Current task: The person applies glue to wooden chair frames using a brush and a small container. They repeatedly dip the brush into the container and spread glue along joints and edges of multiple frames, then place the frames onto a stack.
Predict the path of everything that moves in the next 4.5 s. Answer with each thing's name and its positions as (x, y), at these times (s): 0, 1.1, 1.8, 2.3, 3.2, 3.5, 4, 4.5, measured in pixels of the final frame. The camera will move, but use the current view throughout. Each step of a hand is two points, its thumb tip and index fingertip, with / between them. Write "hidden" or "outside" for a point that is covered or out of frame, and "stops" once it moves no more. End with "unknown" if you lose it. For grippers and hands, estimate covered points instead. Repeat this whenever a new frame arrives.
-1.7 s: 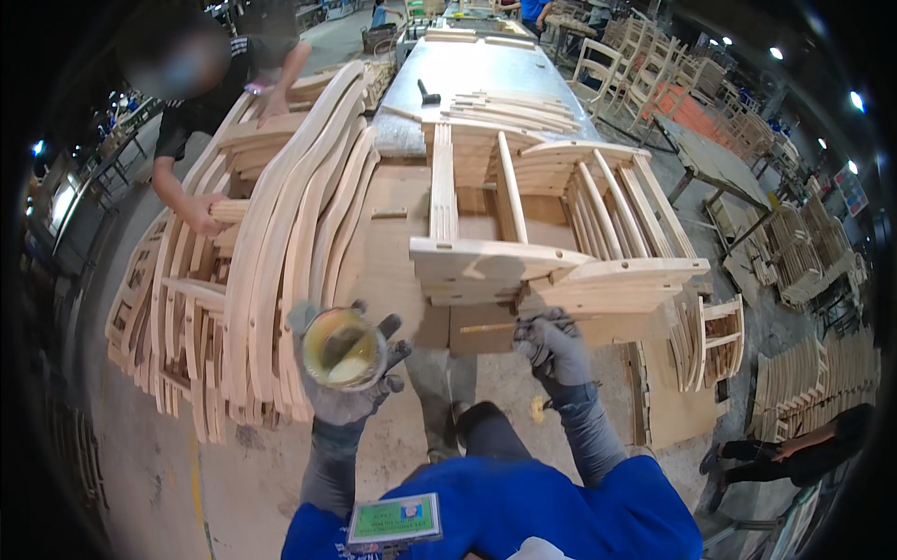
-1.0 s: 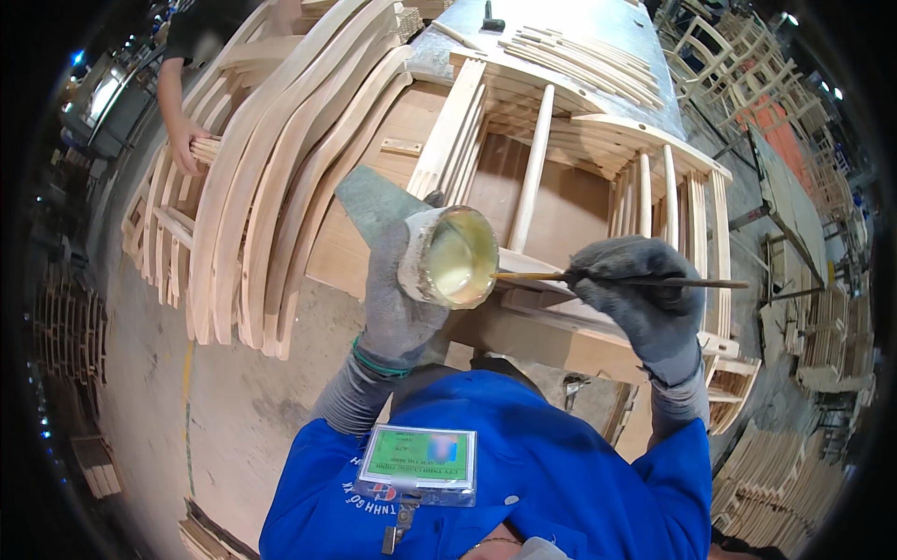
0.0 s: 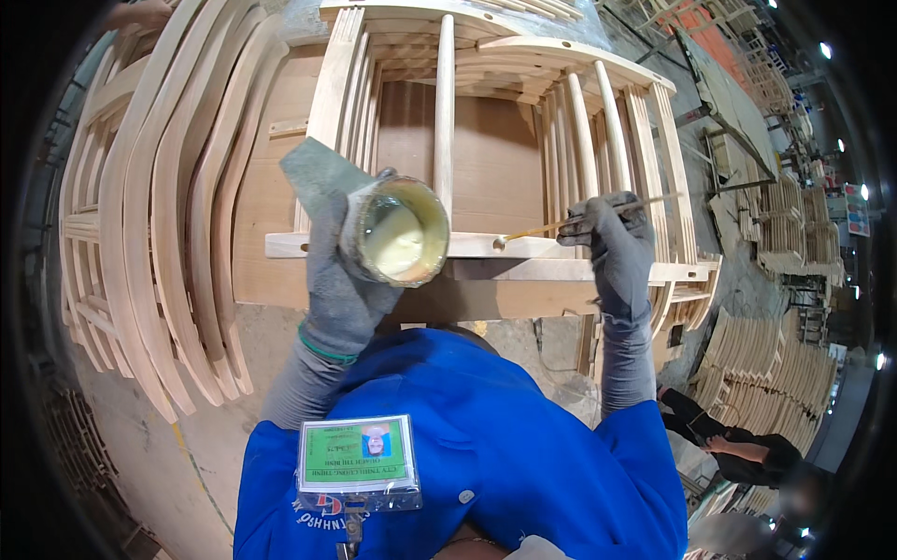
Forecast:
small glue container with metal tab: (394, 231) (378, 241) (395, 224) (388, 134) (307, 142) (303, 135) (294, 134) (255, 167)
thin glue brush: (591, 217) (567, 233) (512, 184) (499, 71) outside outside (419, 37) (353, 80)
left hand: (329, 197)/(394, 179) (313, 214)/(371, 190) (336, 193)/(384, 166) (325, 117)/(381, 99) (243, 131)/(298, 111) (238, 129)/(294, 101) (238, 128)/(284, 99) (201, 166)/(250, 123)
right hand: (595, 206)/(593, 203) (544, 240)/(543, 226) (533, 173)/(533, 170) (519, 50)/(500, 57) outside outside (402, 69)/(393, 38) (370, 58)/(365, 59)

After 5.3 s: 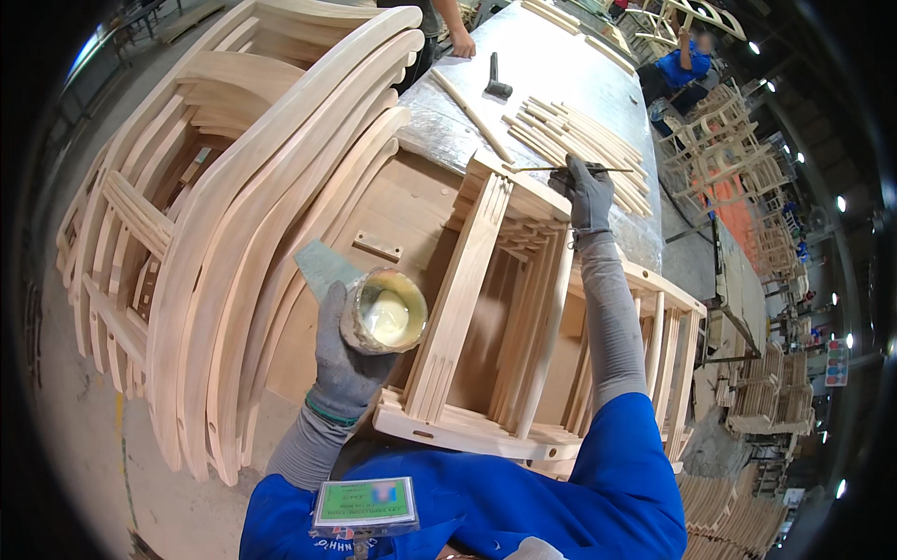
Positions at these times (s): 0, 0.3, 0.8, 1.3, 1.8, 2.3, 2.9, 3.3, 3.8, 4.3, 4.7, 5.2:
small glue container with metal tab: (384, 311) (370, 307) (366, 305) (370, 306) (393, 386) (407, 429) (325, 408) (317, 408) (305, 410) (310, 403) (304, 395) (313, 395)
thin glue brush: (569, 169) (562, 161) (538, 136) (568, 161) (521, 410) (496, 418) (500, 445) (484, 452) (476, 452) (490, 467) (527, 434) (493, 400)
left hand: (331, 288)/(378, 272) (317, 287)/(363, 272) (313, 287)/(360, 270) (313, 287)/(362, 266) (337, 358)/(390, 335) (352, 398)/(412, 386) (270, 394)/(311, 372) (261, 388)/(304, 371) (244, 389)/(289, 372) (253, 380)/(298, 367) (248, 371)/(295, 355) (257, 370)/(309, 355)
right hand: (573, 154)/(571, 159) (559, 146)/(560, 153) (526, 131)/(533, 138) (559, 152)/(560, 152) (493, 421)/(497, 406) (527, 420)/(512, 408) (508, 443)/(509, 440) (467, 446)/(471, 443) (450, 448)/(463, 447) (490, 473)/(494, 462) (495, 458)/(510, 432) (461, 434)/(469, 412)

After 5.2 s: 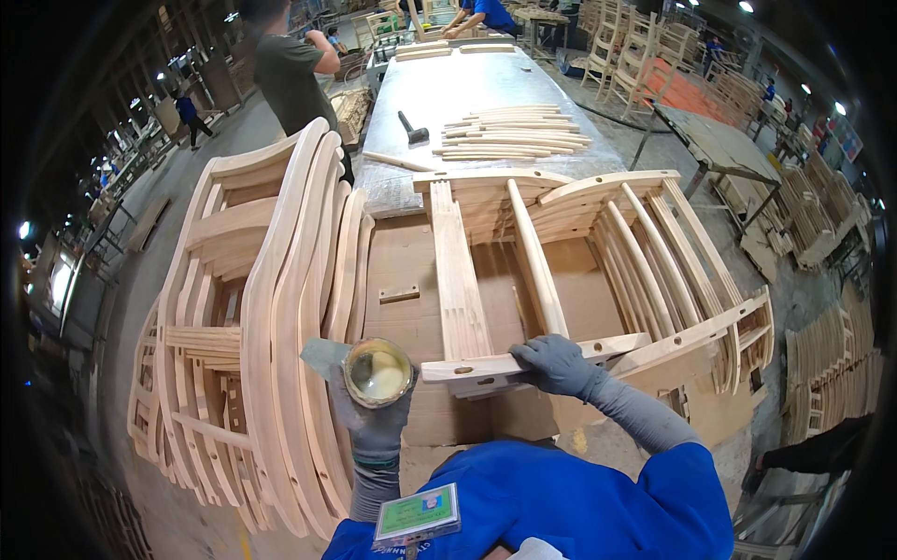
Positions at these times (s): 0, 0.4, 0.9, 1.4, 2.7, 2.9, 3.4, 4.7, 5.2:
small glue container with metal tab: (377, 372) (374, 366) (349, 371) (364, 360) outside (293, 559) (226, 544) (229, 552) (226, 553)
thin glue brush: (530, 333) (486, 284) (463, 207) (482, 179) (412, 519) (345, 552) (261, 525) (255, 549) (266, 543)
short wooden chair frame: (519, 259) (487, 229) (475, 179) (484, 179) hidden hidden hidden hidden hidden
left hand: (330, 368)/(363, 345) (328, 362)/(360, 337) (307, 370)/(334, 344) (317, 356)/(346, 330) outside (315, 559)/outside (220, 552)/(209, 531) outside/(216, 540) outside/(208, 534)
right hand: (524, 377)/(516, 353) (480, 329)/(476, 303) (449, 235)/(454, 216) (473, 202)/(468, 188) (401, 538)/(383, 532) (368, 553)/(349, 555) (266, 529)/(256, 517) (267, 553)/(251, 549) (274, 551)/(263, 539)

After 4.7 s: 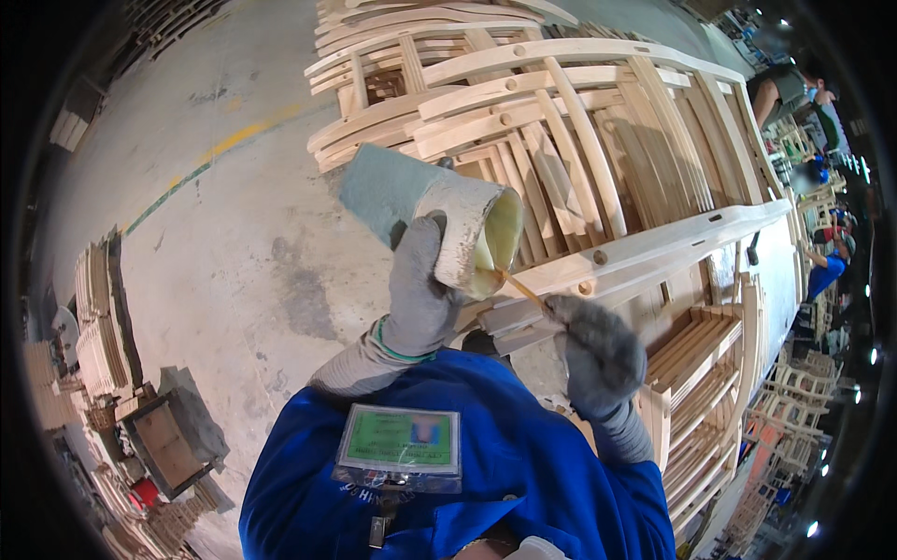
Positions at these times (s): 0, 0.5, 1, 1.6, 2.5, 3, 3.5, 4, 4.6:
small glue container with metal tab: (468, 232) (499, 249) (502, 218) (475, 140) (460, 107) (480, 103) (477, 48) (444, 1) (436, 10)
thin glue brush: (554, 315) (594, 344) (669, 303) (648, 305) (636, 296) (645, 285) (584, 104) (470, 49) (518, 36)
left hand: (416, 221)/(454, 186) (434, 221)/(489, 182) (510, 249)/(477, 178) (479, 164)/(470, 103) (470, 129)/(452, 67) (486, 106)/(477, 58) (465, 82)/(468, 21) outside (445, 33)/outside
right hand: (556, 337)/(564, 317) (583, 356)/(608, 344) (675, 313)/(684, 304) (638, 291)/(646, 291) (624, 270)/(629, 280) (629, 259)/(632, 269) (565, 106)/(590, 97) (463, 61)/(470, 56) (541, 35)/(550, 37)

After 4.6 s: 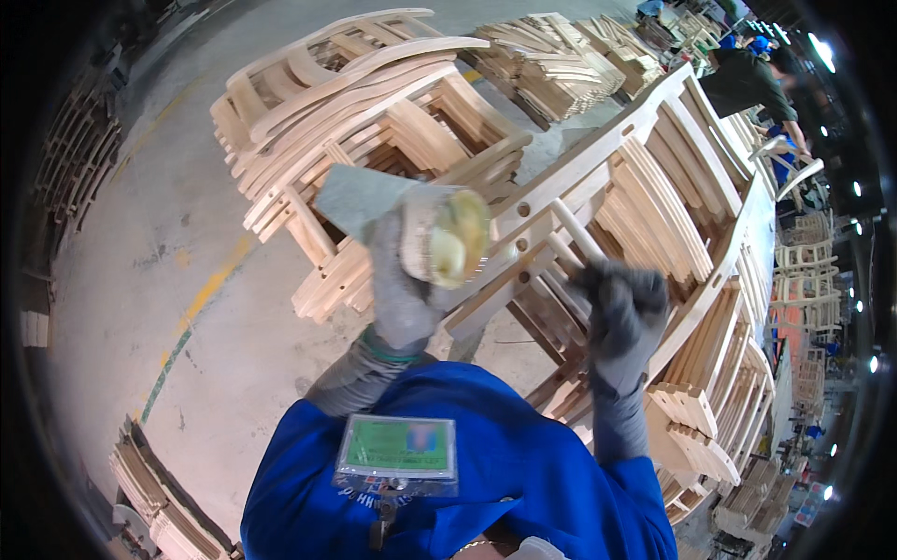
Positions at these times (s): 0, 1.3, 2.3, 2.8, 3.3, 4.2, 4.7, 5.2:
small glue container with metal tab: (442, 235) (373, 233) (404, 207) (482, 213) (492, 199) (493, 160) (455, 161) (458, 154)
thin glue brush: (575, 284) (561, 160) (583, 189) (587, 286) (567, 317) (713, 136) (684, 126) (672, 141)
left hand: (472, 273)/(417, 210) (358, 249)/(333, 209) (426, 246)/(359, 177) (423, 171)/(489, 150) (423, 175)/(463, 136) (513, 188)/(456, 125) (428, 145)/(422, 128) (458, 142)/(431, 117)
right hand: (606, 290)/(609, 276) (539, 177)/(551, 174) (556, 196)/(563, 189) (550, 273)/(575, 261) (559, 337)/(580, 325) (710, 130)/(704, 129) (673, 115)/(671, 119) (652, 138)/(654, 133)

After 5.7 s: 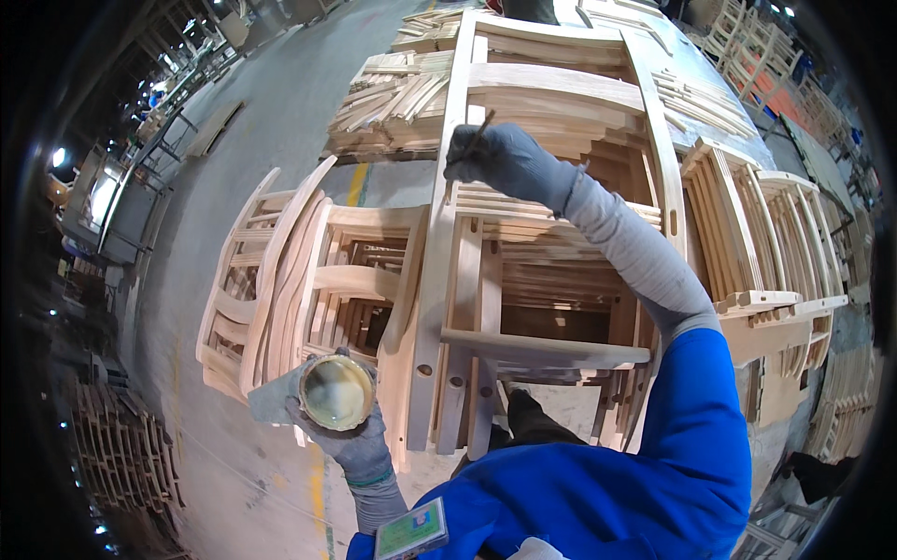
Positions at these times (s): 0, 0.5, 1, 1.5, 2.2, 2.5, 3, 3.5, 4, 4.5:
small glue container with metal tab: (336, 392) (327, 392) (371, 364) (368, 397) (424, 356) (380, 351) (360, 354) (352, 363) (350, 378) (374, 400)
thin glue brush: (469, 148) (462, 132) (483, 290) (484, 447) (566, 387) (735, 219) (697, 172) (686, 193) (688, 261) (716, 352)
left hand: (298, 402)/(307, 373) (296, 401)/(304, 367) (408, 382)/(336, 344) (332, 424)/(325, 355) (452, 373)/(372, 355) (340, 361)/(340, 327) (313, 357)/(330, 322) (338, 372)/(311, 347) (301, 386)/(315, 362) (318, 406)/(349, 359)
right hand: (451, 171)/(453, 165) (442, 144)/(448, 140) (494, 293)/(487, 269) (507, 478)/(491, 466) (593, 405)/(612, 388) (740, 204)/(740, 206) (678, 176)/(691, 178) (673, 200)/(684, 194) (678, 253)/(682, 245) (705, 334)/(695, 333)

